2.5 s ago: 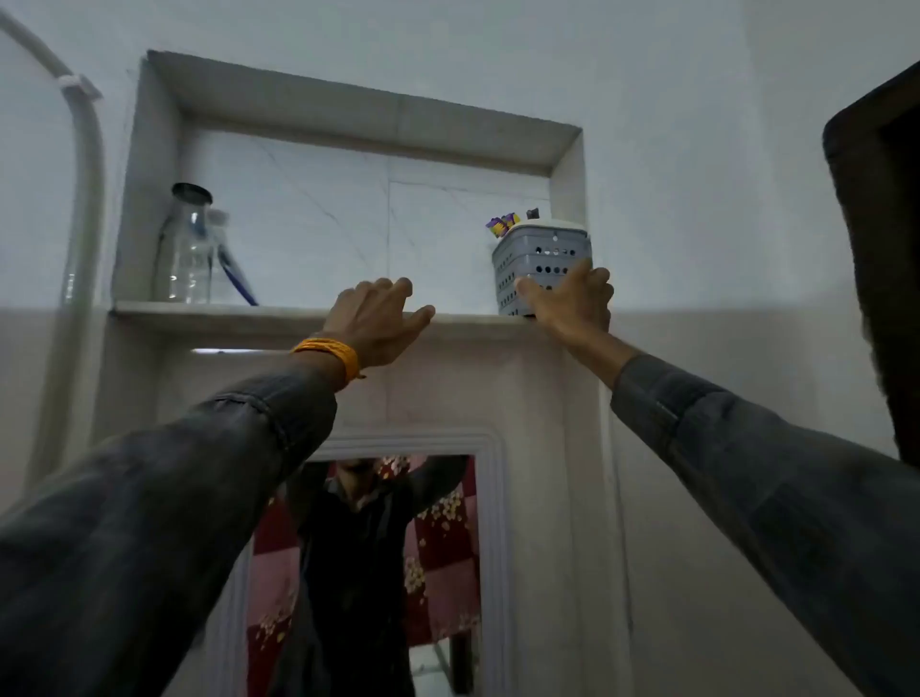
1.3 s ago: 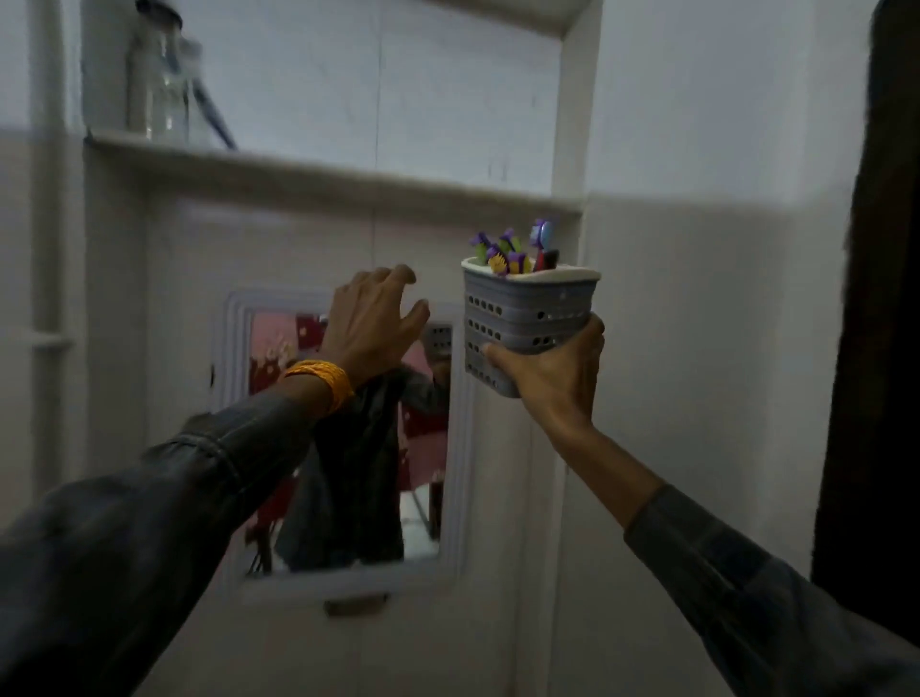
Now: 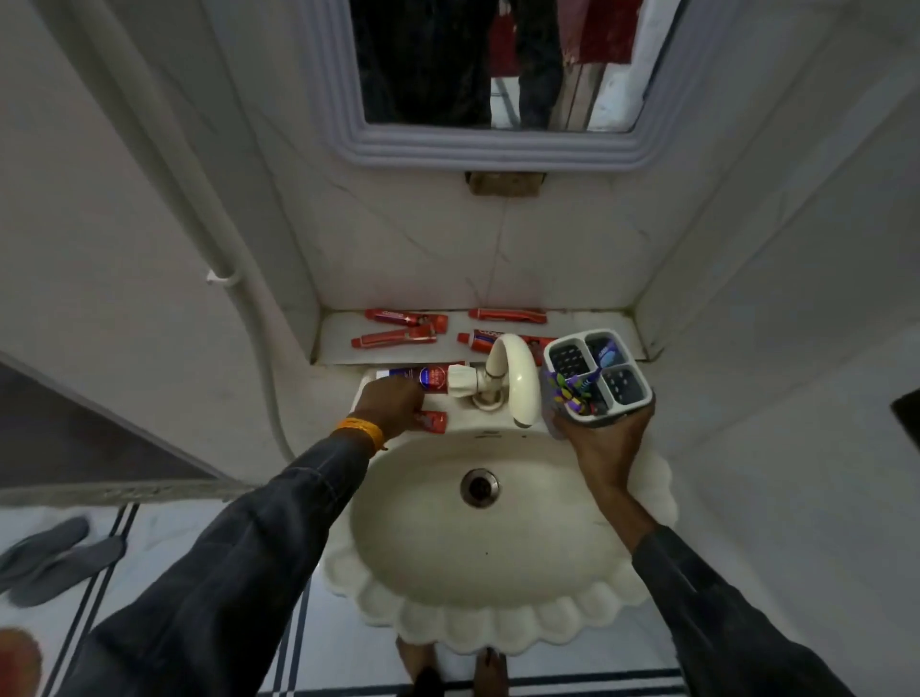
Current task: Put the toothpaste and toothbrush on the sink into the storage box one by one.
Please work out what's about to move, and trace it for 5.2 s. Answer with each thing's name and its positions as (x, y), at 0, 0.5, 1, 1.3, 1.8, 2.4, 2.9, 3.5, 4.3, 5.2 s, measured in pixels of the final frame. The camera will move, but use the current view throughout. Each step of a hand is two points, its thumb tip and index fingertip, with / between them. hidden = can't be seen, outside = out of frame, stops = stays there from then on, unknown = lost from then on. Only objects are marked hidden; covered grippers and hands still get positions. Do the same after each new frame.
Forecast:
small red toothpaste tube: (420, 420) (418, 329) (567, 337) hidden hidden hidden hidden hidden hidden hidden
red and purple toothpaste tube: (417, 378) (417, 378) (417, 378) (417, 378) (432, 373) (418, 356) (591, 286) (594, 324) (576, 355) (575, 353)
large red toothpaste tube: (503, 343) (503, 343) (503, 343) (503, 343) (503, 343) (503, 343) (503, 343) (503, 343) (503, 343) (506, 271)
left hand: (425, 420)/(416, 407) (424, 312)/(420, 298) (565, 333)/(563, 326) (570, 341)/(562, 321) (432, 376)/(424, 365) (420, 368)/(407, 353) (583, 304)/(564, 281) (578, 332)/(569, 313) (452, 317)/(449, 313) (499, 290)/(483, 273)

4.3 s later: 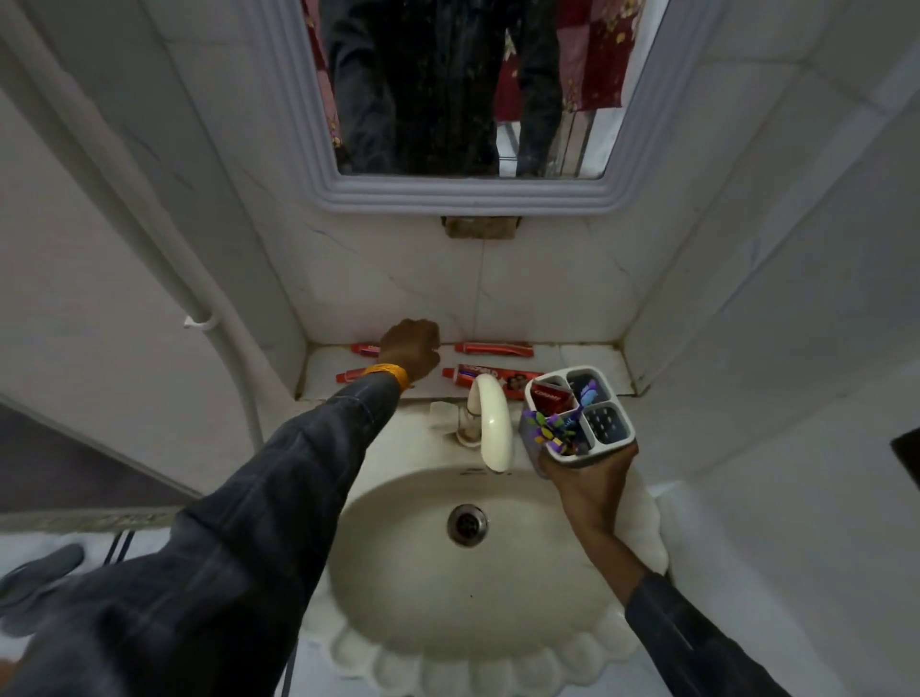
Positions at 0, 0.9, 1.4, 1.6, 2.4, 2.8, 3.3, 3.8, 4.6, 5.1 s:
large red toothpaste tube: (492, 378) (475, 315) (626, 352) (615, 376) (586, 376) (590, 378) (605, 381) (607, 380) (585, 373) (598, 380)
small red toothpaste tube: (356, 375) (356, 375) (356, 375) (356, 375) (392, 369) (440, 324) (594, 355) hidden hidden hidden
small red toothpaste tube: (374, 349) (374, 349) (374, 349) (374, 349) (374, 349) (374, 349) (374, 349) (374, 349) (412, 340) (642, 373)
left hand: (435, 353)/(433, 349) (480, 328)/(465, 310) (603, 357)/(590, 354) (590, 368)/(580, 363) (400, 373)/(387, 365) (458, 334)/(447, 311) (585, 358)/(579, 344) (586, 361)/(589, 354) (428, 346)/(410, 347) (614, 368)/(606, 350)

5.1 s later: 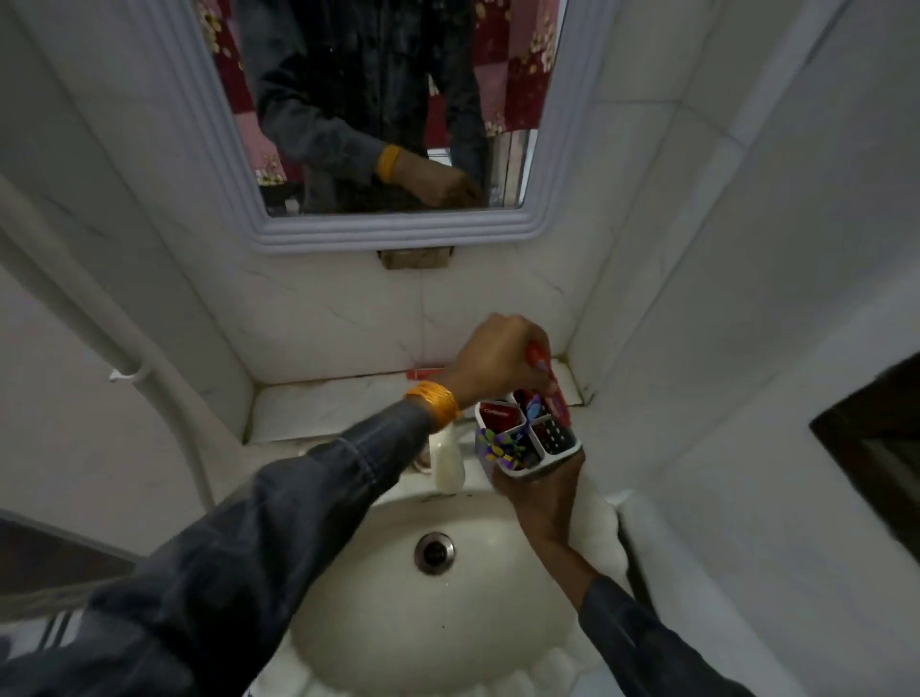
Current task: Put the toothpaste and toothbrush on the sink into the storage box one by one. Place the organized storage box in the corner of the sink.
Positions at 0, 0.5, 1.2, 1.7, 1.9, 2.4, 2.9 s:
grey perforated storage box: (526, 434) (528, 433) (525, 445) (528, 435) (534, 439) (534, 440) (546, 414)
red and purple toothpaste tube: (499, 417) (501, 417) (496, 428) (501, 416) (504, 412) (511, 400) (520, 387)
large red toothpaste tube: (537, 396) (537, 397) (533, 405) (541, 395) (544, 390) (550, 379) (556, 366)
small red toothpaste tube: (551, 385) (552, 429) (547, 440) (551, 433) hidden hidden hidden
small red toothpaste tube: (427, 374) (427, 374) (442, 391) (522, 364) (565, 410) (560, 434) (586, 416)
left hand: (548, 381)/(540, 365) (544, 382)/(529, 374) (431, 400)/(422, 386) (535, 390)/(519, 370) (564, 420)/(549, 407) (555, 406)/(552, 399) (474, 347)/(460, 325)
right hand: (487, 471)/(546, 431) (485, 467)/(549, 425) (480, 485)/(550, 438) (483, 463)/(553, 425) (481, 469)/(550, 426) (484, 469)/(554, 430) (501, 434)/(572, 402)

